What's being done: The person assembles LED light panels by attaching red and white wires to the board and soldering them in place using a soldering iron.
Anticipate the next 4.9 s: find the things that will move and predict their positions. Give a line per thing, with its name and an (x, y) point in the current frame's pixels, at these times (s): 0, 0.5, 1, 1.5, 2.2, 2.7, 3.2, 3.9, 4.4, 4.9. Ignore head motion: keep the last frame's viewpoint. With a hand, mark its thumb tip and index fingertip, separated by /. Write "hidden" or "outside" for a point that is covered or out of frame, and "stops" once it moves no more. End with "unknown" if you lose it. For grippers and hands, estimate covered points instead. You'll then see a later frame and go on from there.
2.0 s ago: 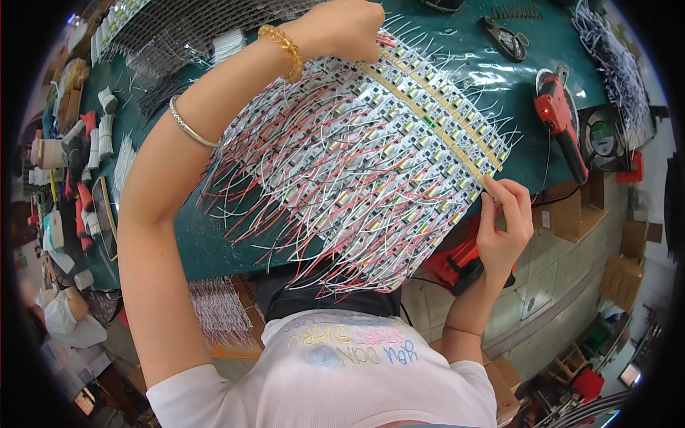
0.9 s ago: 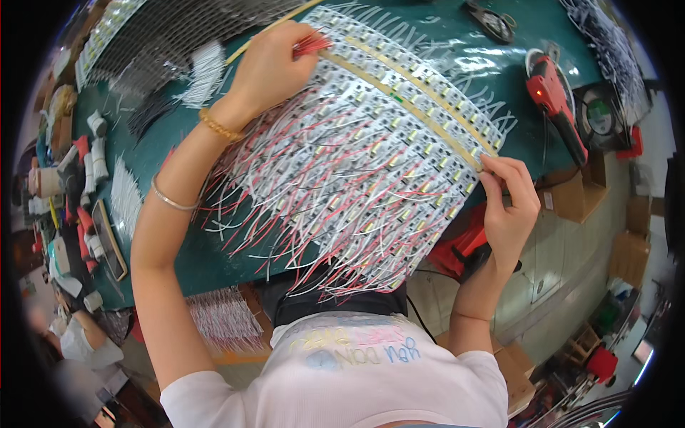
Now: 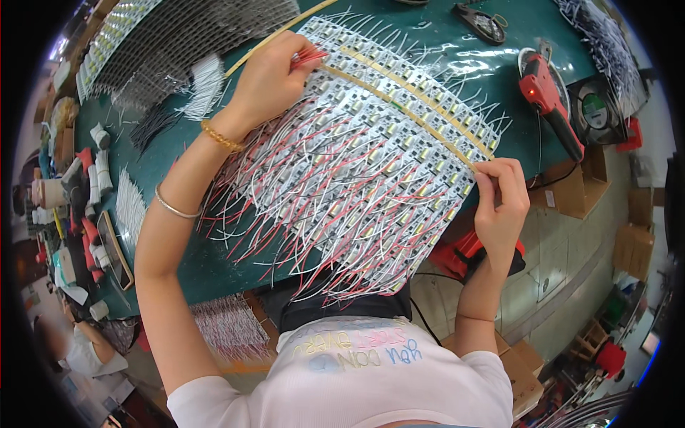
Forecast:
bamboo strip with green mark: (402, 109) (399, 107) (400, 110) (397, 111) (388, 113) (380, 125) (363, 142) (364, 166) (439, 36) (435, 43)
small bunch of red wires: (307, 58) (318, 59) (322, 58) (324, 69) (358, 99) (357, 131) (345, 164) (311, 84) (313, 86) (301, 90)
left hand: (313, 59)/(307, 55) (318, 60)/(325, 51) (319, 64)/(322, 58) (320, 74)/(329, 70) (375, 134)/(363, 92) (360, 141)/(363, 104) (348, 167)/(349, 128) (302, 85)/(316, 74) (312, 91)/(310, 83) (297, 95)/(305, 91)
right hand: (481, 174)/(483, 170) (475, 169)/(475, 161) (476, 169)/(469, 155) (468, 184)/(467, 168) (404, 187)/(448, 153) (403, 190)/(431, 169) (410, 207)/(435, 176) (445, 207)/(445, 200) (488, 101)/(489, 83) (491, 151)/(494, 131)

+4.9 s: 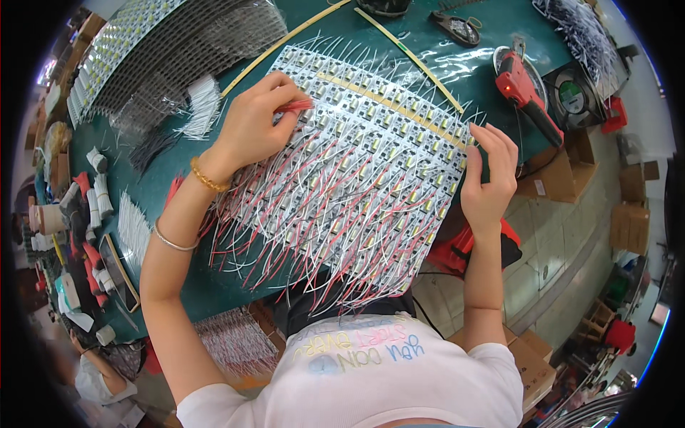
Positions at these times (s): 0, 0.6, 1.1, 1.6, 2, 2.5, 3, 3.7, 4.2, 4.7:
small bunch of red wires: (295, 106) (264, 96) (246, 105) (241, 92) (247, 81) (262, 92) stops
red soldering gun: (516, 83) (516, 83) (523, 84) (624, 157) (596, 85) (397, 48) (370, 62) (363, 69) (370, 67) (371, 67)
left hand: (292, 111)/(300, 107) (266, 99)/(269, 99) (245, 118)/(246, 121) (248, 101)/(245, 106) (258, 88)/(252, 99) (271, 90)/(265, 104) stops
right hand: (475, 148)/(476, 129) (512, 161)/(546, 145) (538, 121)/(545, 95) (601, 170)/(598, 143) (582, 130)/(568, 85) (433, 101)/(421, 79) (418, 98)/(398, 111) (403, 117)/(399, 125) (411, 114)/(401, 117) (410, 115)/(398, 112)

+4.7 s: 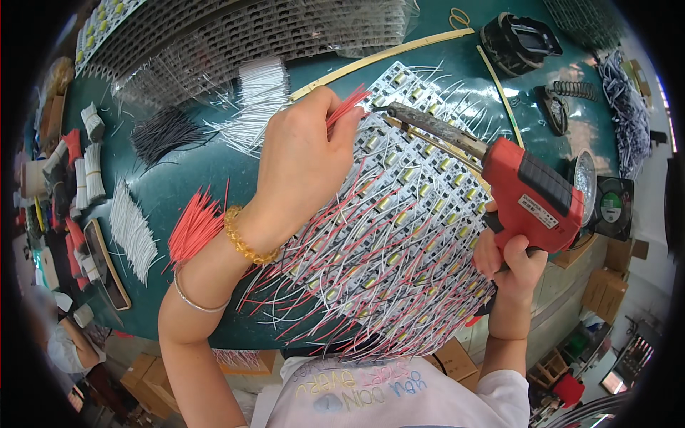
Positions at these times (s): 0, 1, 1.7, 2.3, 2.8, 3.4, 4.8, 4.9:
small bunch of red wires: (346, 106) (350, 107) (373, 120) (368, 125) (368, 117) (368, 107) (380, 140) (380, 140)
red soldering gun: (531, 195) (536, 197) (560, 229) (535, 211) (540, 214) (585, 252) (538, 232) (544, 234)
left hand: (355, 114)/(338, 124) (354, 115)/(335, 123) (377, 130)/(359, 129) (372, 133)/(358, 133) unknown
right hand: (524, 240)/(491, 200) (522, 243)/(495, 199) (550, 278)/(522, 217) (526, 259)/(498, 218) (515, 262)/(500, 216) (565, 297)/(553, 230) (523, 276)/(507, 232) (526, 276)/(508, 230)

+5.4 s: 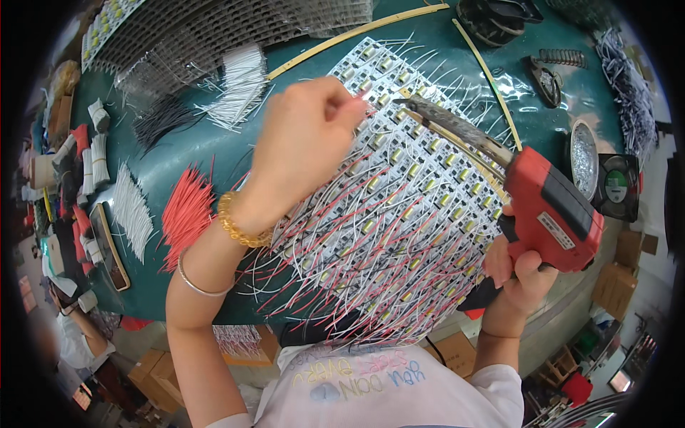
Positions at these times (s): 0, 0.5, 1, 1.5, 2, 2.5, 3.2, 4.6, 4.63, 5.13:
small bunch of red wires: (356, 98) (374, 125) (375, 127) (376, 128) (393, 113) (397, 138) (390, 137) (423, 152) (423, 152) (418, 146)
red soldering gun: (551, 209) (552, 226) (536, 215) (545, 226) (569, 256) (546, 239) (541, 235) (558, 269) (558, 269) (542, 259)
left hand: (356, 102)/(339, 110) (384, 126)/(367, 133) (383, 129)/(369, 135) (385, 130)/(368, 136) (391, 118)/(372, 122) (402, 145)/(386, 148) (396, 146)/(381, 147) (416, 160)/(401, 164) stops
right hand: (534, 259)/(513, 202) (539, 274)/(519, 214) (526, 259)/(504, 217) (534, 269)/(510, 217) (557, 297)/(532, 235) (534, 284)/(511, 235) (533, 278)/(508, 234) (544, 307)/(524, 251) (544, 307)/(523, 251) (529, 290)/(510, 254)

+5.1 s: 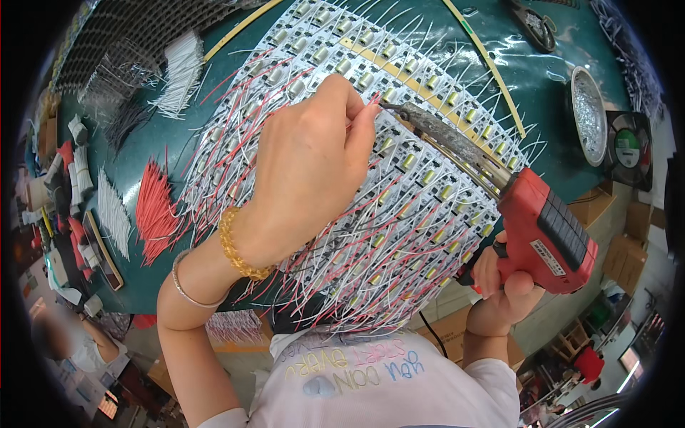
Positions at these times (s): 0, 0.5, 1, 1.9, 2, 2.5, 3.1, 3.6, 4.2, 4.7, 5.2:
small bunch of red wires: (372, 102) (373, 102) (394, 106) (394, 118) (394, 119) (422, 131) (416, 135) (416, 136) (421, 161) (418, 158) (388, 171)
red soldering gun: (546, 232) (554, 246) (563, 257) (532, 253) (543, 260) (560, 277) (534, 265) (537, 281) (542, 290) (532, 288) (546, 295)
left hand: (370, 113)/(350, 121) (371, 111)/(351, 121) (389, 109)/(365, 115) unknown
right hand: (529, 273)/(508, 225) (538, 286)/(512, 230) (539, 308)/(519, 229) (494, 301)/(500, 239) (504, 306)/(509, 237) (541, 323)/(523, 248) (505, 314)/(496, 249) (510, 322)/(503, 259) (527, 330)/(515, 267) (499, 321)/(508, 265) unknown

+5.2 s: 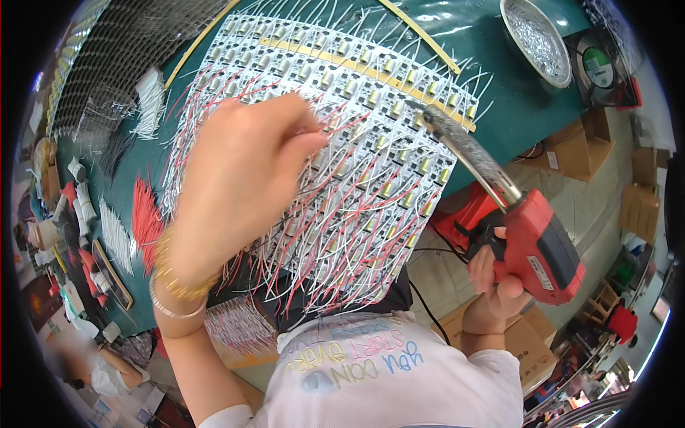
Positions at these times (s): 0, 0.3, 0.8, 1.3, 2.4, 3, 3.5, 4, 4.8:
small bunch of red wires: (319, 134) (379, 126) (392, 118) (391, 119) hidden hidden hidden (413, 138) (417, 140)
red soldering gun: (541, 240) (552, 243) (540, 232) (556, 239) (550, 239) (612, 199) (545, 176) (552, 268) (553, 267)
left hand: (321, 133)/(311, 141) (365, 134)/(354, 135) (384, 132)/(373, 138) (383, 134)/(374, 138) unknown

